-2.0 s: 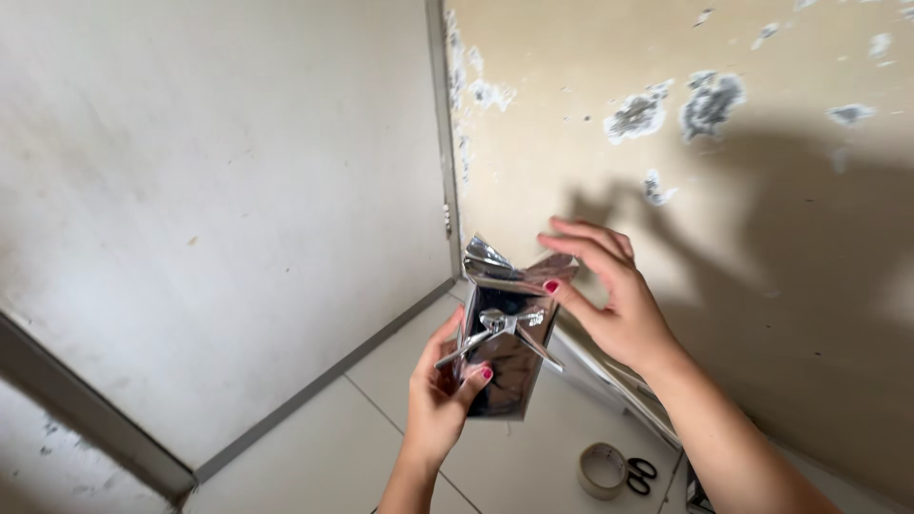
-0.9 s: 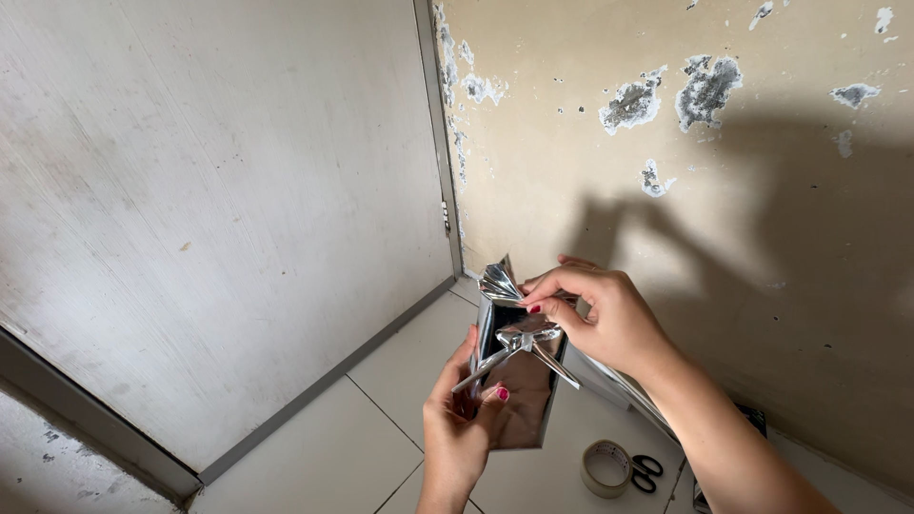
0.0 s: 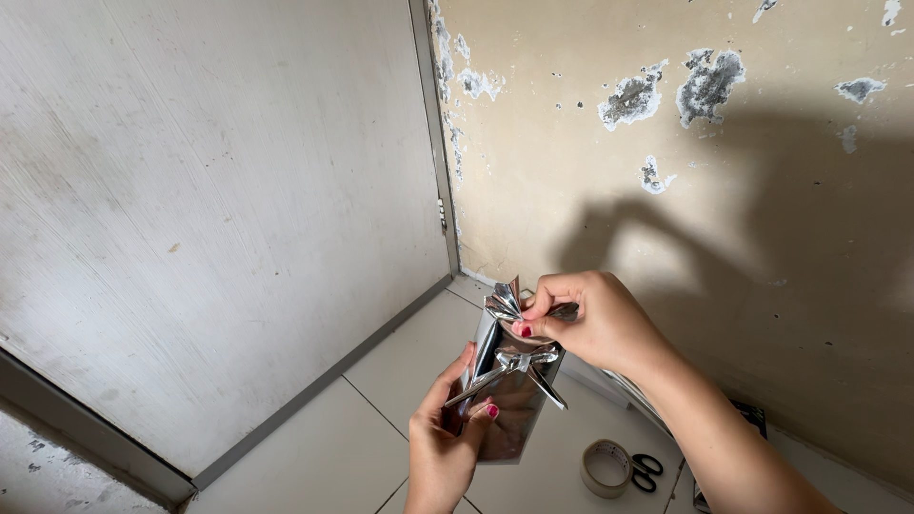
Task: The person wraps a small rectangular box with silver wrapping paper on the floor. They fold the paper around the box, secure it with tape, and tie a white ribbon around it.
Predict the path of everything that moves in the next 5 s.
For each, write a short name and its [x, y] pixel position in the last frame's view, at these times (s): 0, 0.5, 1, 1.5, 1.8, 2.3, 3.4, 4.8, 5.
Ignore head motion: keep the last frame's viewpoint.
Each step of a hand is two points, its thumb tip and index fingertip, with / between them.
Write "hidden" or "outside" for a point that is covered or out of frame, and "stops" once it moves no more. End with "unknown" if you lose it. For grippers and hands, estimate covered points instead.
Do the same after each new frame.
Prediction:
silver wrapped gift with bow: [511, 391] [511, 392] [513, 395] [515, 400] [519, 391] [463, 328] [449, 327] [434, 314] [451, 346]
left hand: [491, 410]/[471, 349] [495, 408]/[469, 351] [498, 410]/[473, 352] [502, 413]/[474, 352] [506, 402]/[476, 344] [451, 348]/[422, 307] [474, 387]/[454, 332] [451, 344]/[436, 335] [420, 347]/[420, 322]
right hand: [528, 325]/[540, 325] [519, 318]/[519, 317] [521, 315]/[523, 298] [522, 327]/[520, 287] [513, 322]/[515, 278] [499, 360]/[493, 332] [500, 361]/[478, 322] [466, 397]/[458, 341] [490, 368]/[479, 352]

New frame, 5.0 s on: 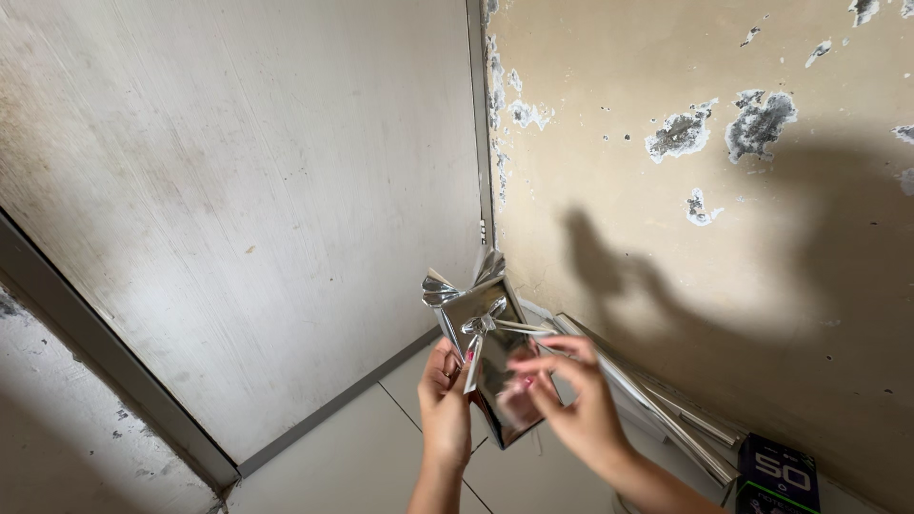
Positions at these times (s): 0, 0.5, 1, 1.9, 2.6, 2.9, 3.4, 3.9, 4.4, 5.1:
silver wrapped gift with bow: [496, 360] [507, 337] [523, 317] [522, 326] [517, 332] [512, 331] [508, 335] [507, 361] [564, 392] [555, 391]
left hand: [467, 359]/[467, 335] [484, 353]/[479, 329] [505, 369]/[500, 349] [509, 377]/[503, 360] [503, 384]/[499, 366] [501, 381]/[496, 366] [498, 387]/[493, 371] [498, 407]/[496, 396] outside/[509, 479] outside/[511, 468]
right hand: [533, 385]/[525, 367] [533, 372]/[522, 357] [548, 355]/[541, 346] [546, 365]/[535, 360] [541, 368]/[528, 364] [539, 368]/[528, 361] [534, 370]/[522, 367] [540, 399]/[533, 390] [588, 434]/[591, 430] [583, 432]/[583, 427]

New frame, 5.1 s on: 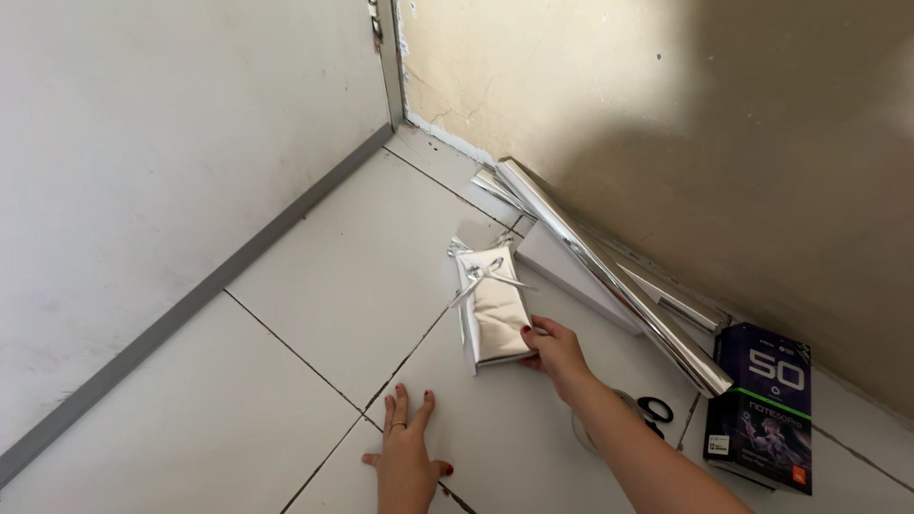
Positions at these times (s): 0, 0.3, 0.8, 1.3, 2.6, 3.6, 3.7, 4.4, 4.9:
silver wrapping paper sheet: [611, 277] [611, 277] [614, 277] [482, 379] [413, 402] [432, 443] [429, 447] [408, 443] [413, 441]
left hand: [450, 476]/[432, 394] [452, 478]/[433, 392] [446, 467]/[424, 388] [393, 428]/[389, 384] [398, 474]/[400, 443] [351, 480]/[350, 451] [338, 477]/[339, 446] [302, 468]/[316, 451] [305, 472]/[315, 436]
right hand: [526, 332]/[526, 320] [570, 318]/[565, 308] [644, 322]/[647, 292] [491, 443]/[503, 375] [425, 484]/[431, 411] [497, 445]/[481, 412] [495, 448]/[485, 415] [494, 456]/[481, 418] [520, 451]/[488, 411]

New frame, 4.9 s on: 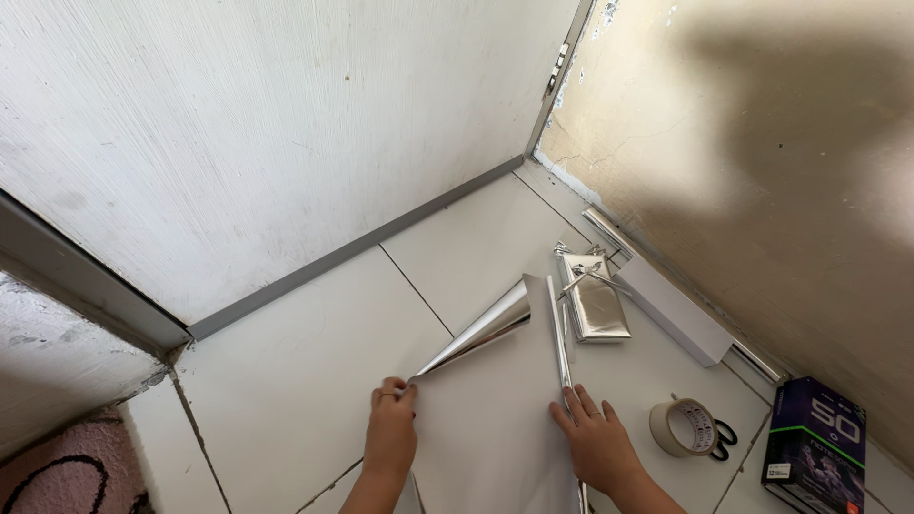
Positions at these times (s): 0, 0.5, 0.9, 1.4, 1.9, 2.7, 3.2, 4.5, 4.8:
silver wrapping paper sheet: [488, 417] [501, 415] [503, 410] [491, 407] [492, 400] [495, 418] [480, 432] [497, 434] [499, 434]
long white box: [673, 310] [673, 310] [673, 310] [673, 310] [652, 304] [694, 326] [563, 413] [520, 400] [516, 400]
left hand: [403, 415]/[416, 388] [462, 425]/[445, 379] [543, 458]/[489, 368] [572, 501]/[568, 399] [570, 503]/[576, 398] outside/[587, 421] outside/[572, 451] [480, 463]/[457, 369] [485, 476]/[474, 374]
right hand: [584, 444]/[558, 406] [573, 430]/[583, 407] [574, 462]/[570, 394] [607, 399]/[611, 378] [661, 359]/[688, 316] [738, 377]/[669, 361] [599, 452]/[574, 399] [548, 456]/[530, 390] [547, 458]/[530, 390]

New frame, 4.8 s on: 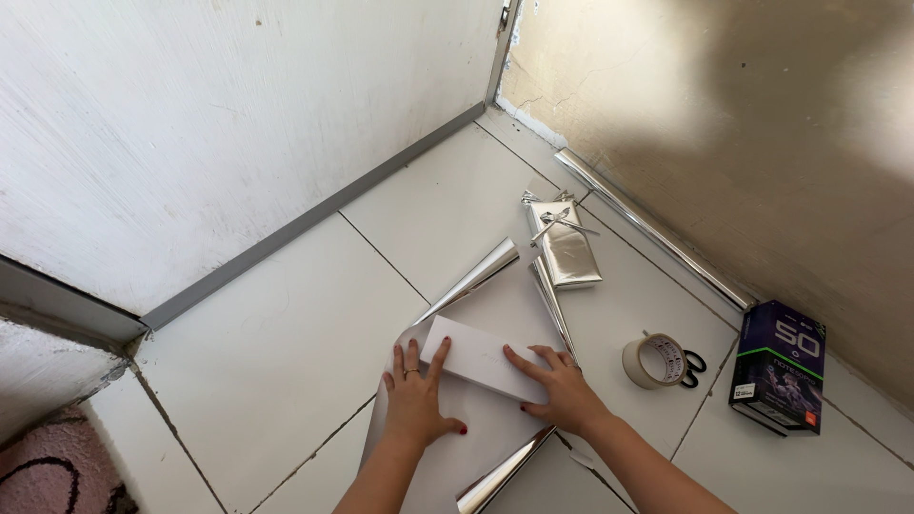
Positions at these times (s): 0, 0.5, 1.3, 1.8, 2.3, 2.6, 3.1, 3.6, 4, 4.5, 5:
silver wrapping paper sheet: [476, 395] [485, 396] [492, 371] [494, 340] [489, 328] [492, 341] [497, 364] [496, 386] stops
long white box: [490, 361] [497, 364] [465, 348] hidden hidden hidden hidden hidden hidden hidden hidden
left hand: [465, 437]/[446, 340] [469, 430]/[444, 347] [414, 390]/[444, 354] [403, 377]/[406, 377] [435, 356]/[428, 347] [436, 350]/[432, 352] [434, 360]/[424, 358] [436, 371]/[415, 355] [432, 386]/[423, 352] [447, 382]/[421, 359] [446, 378]/[416, 349]
right hand: [526, 413]/[504, 349] [558, 462]/[530, 450] [572, 376]/[581, 377] [571, 341]/[579, 338] [564, 331]/[572, 330] [567, 340]/[576, 343] [575, 359]/[581, 358] [573, 370]/[583, 366] [567, 373]/[587, 350] [572, 363]/[582, 356] [567, 374]/[557, 351]

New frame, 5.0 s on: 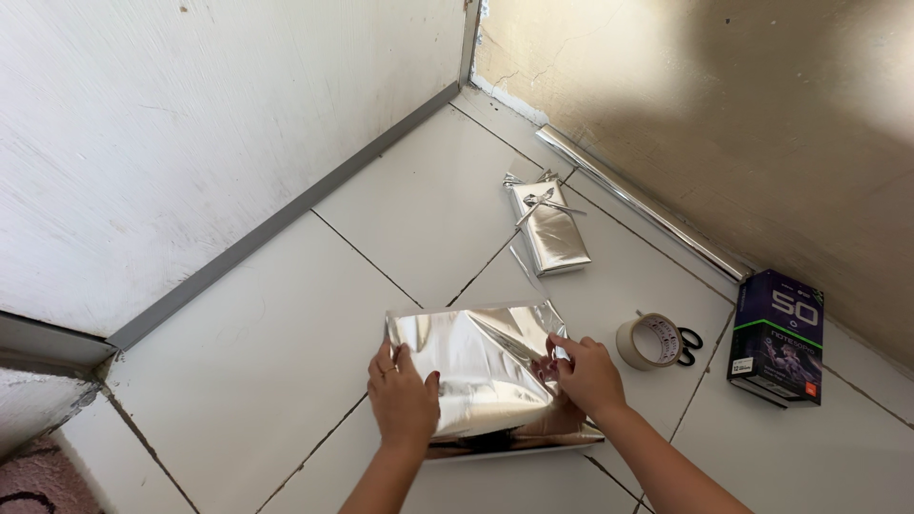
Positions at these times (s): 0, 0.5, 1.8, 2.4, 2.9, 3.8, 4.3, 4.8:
left hand: [435, 376]/[403, 347] [487, 391]/[475, 354] [484, 390]/[471, 352] [505, 450]/[485, 385] [497, 474]/[488, 388] [504, 453]/[462, 375] [509, 412]/[500, 375] [445, 412]/[444, 378]
right hand: [562, 362]/[550, 339] [562, 362]/[551, 335] [531, 370]/[525, 338] [500, 392]/[493, 365] [501, 380]/[495, 362] [544, 381]/[538, 344] stops

